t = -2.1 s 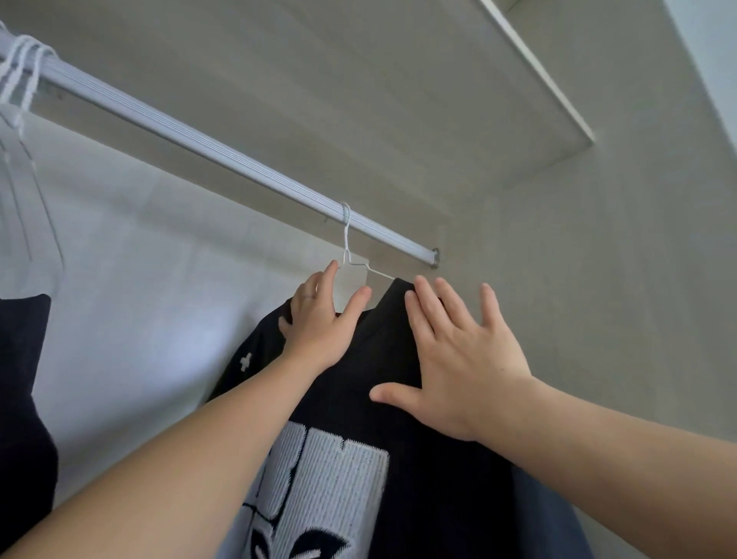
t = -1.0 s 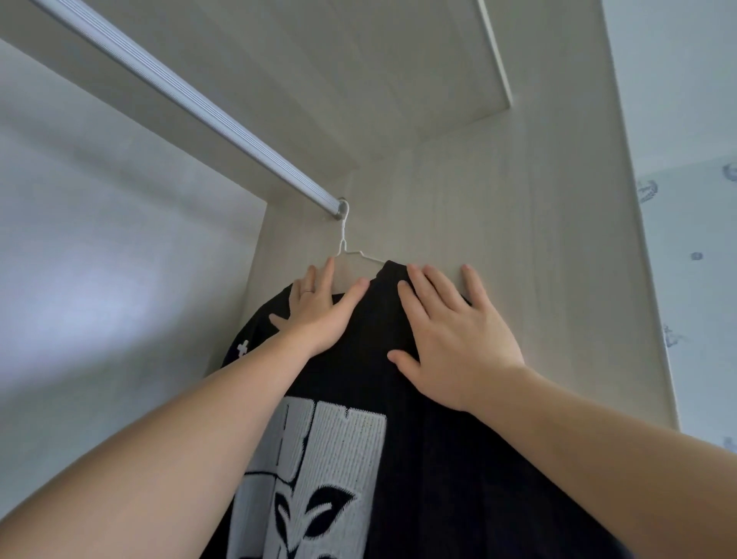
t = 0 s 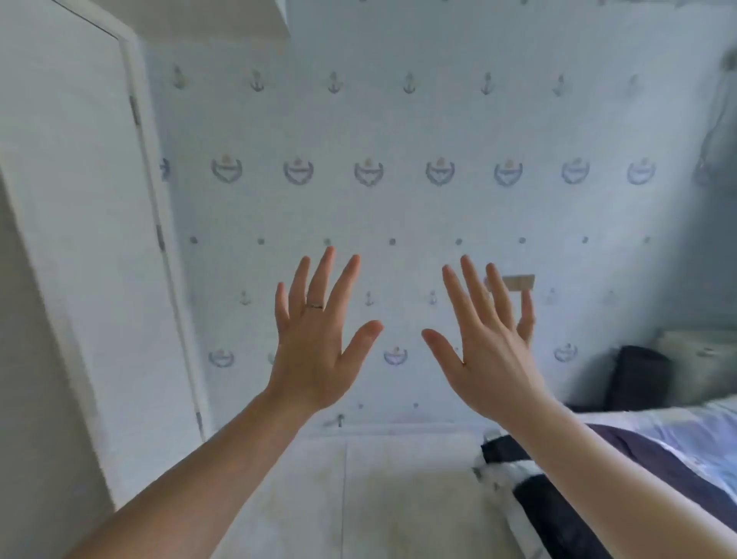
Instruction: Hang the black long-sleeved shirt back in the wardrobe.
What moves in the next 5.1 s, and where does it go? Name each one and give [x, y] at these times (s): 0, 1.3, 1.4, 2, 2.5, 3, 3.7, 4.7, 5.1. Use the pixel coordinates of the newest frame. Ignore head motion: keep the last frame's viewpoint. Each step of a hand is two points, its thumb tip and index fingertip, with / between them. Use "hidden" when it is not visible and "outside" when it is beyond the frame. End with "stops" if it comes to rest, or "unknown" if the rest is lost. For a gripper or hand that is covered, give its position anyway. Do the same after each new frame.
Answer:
black long-sleeved shirt: [633, 478] [633, 478] [633, 478] [633, 478] [633, 478] [653, 484] [659, 454] [726, 486] outside
left hand: [375, 314]/[355, 258] [644, 402]/[640, 384] [659, 402]/[655, 384] [676, 422]/[674, 412] [659, 456]/[659, 447] [654, 441]/[650, 441] [667, 410]/[670, 415] outside outside
right hand: [428, 326]/[449, 264] [695, 435]/[731, 429] [710, 433]/outside outside [712, 497]/[734, 501] [725, 501]/outside outside outside outside

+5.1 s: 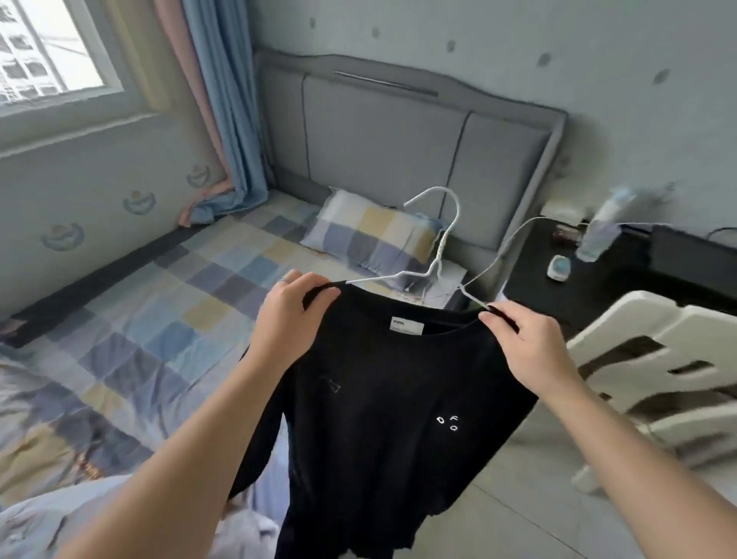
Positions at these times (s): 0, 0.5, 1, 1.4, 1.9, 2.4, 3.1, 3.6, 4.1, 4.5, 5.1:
black long-sleeved shirt: [380, 426] [604, 392] outside hidden hidden hidden hidden hidden hidden hidden hidden
left hand: [333, 288]/[333, 287] [713, 230]/[701, 233] outside unknown
right hand: [483, 313]/[481, 310] outside unknown

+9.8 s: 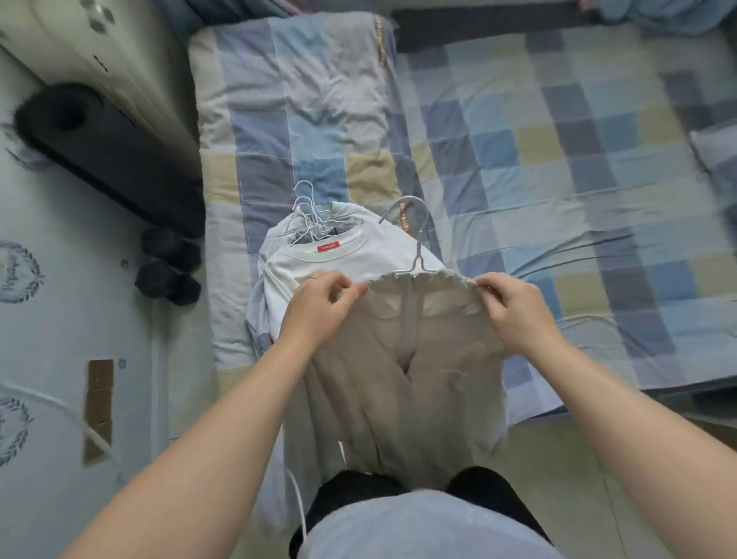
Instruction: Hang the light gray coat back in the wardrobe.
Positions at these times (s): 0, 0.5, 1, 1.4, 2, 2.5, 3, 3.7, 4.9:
light gray zip coat: [403, 380] [524, 415] outside outside outside hidden hidden hidden hidden
left hand: [366, 285]/[353, 296] [609, 355]/[585, 369] outside outside unknown
right hand: [481, 291]/[470, 289] outside outside outside unknown

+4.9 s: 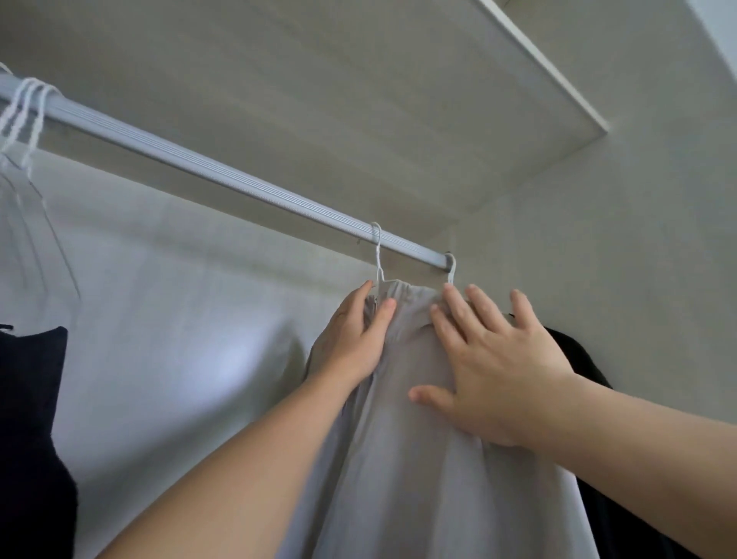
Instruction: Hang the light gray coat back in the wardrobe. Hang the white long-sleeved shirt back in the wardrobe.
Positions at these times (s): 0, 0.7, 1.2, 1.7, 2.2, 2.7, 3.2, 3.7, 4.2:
light gray zip coat: [426, 461] [524, 466] [572, 515] outside stops
left hand: [390, 295]/[373, 279] [477, 322]/[448, 305] [519, 346]/[475, 304] unknown
right hand: [415, 383]/[435, 294] [504, 398]/[511, 314] [586, 407]/[561, 330] unknown

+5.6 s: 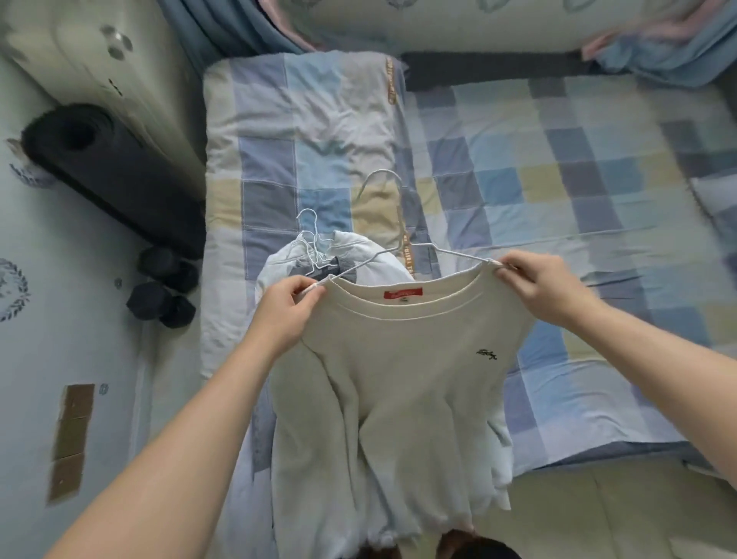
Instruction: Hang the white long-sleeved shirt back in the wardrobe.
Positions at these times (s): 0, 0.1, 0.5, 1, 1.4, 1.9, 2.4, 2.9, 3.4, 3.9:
white long-sleeved shirt: [397, 409] [406, 429] [562, 496] outside outside hidden hidden hidden hidden hidden
left hand: [321, 286]/[324, 293] [342, 291]/[346, 300] [617, 352]/[613, 362] outside unknown
right hand: [500, 272]/[500, 277] [547, 291]/[541, 293] outside outside unknown

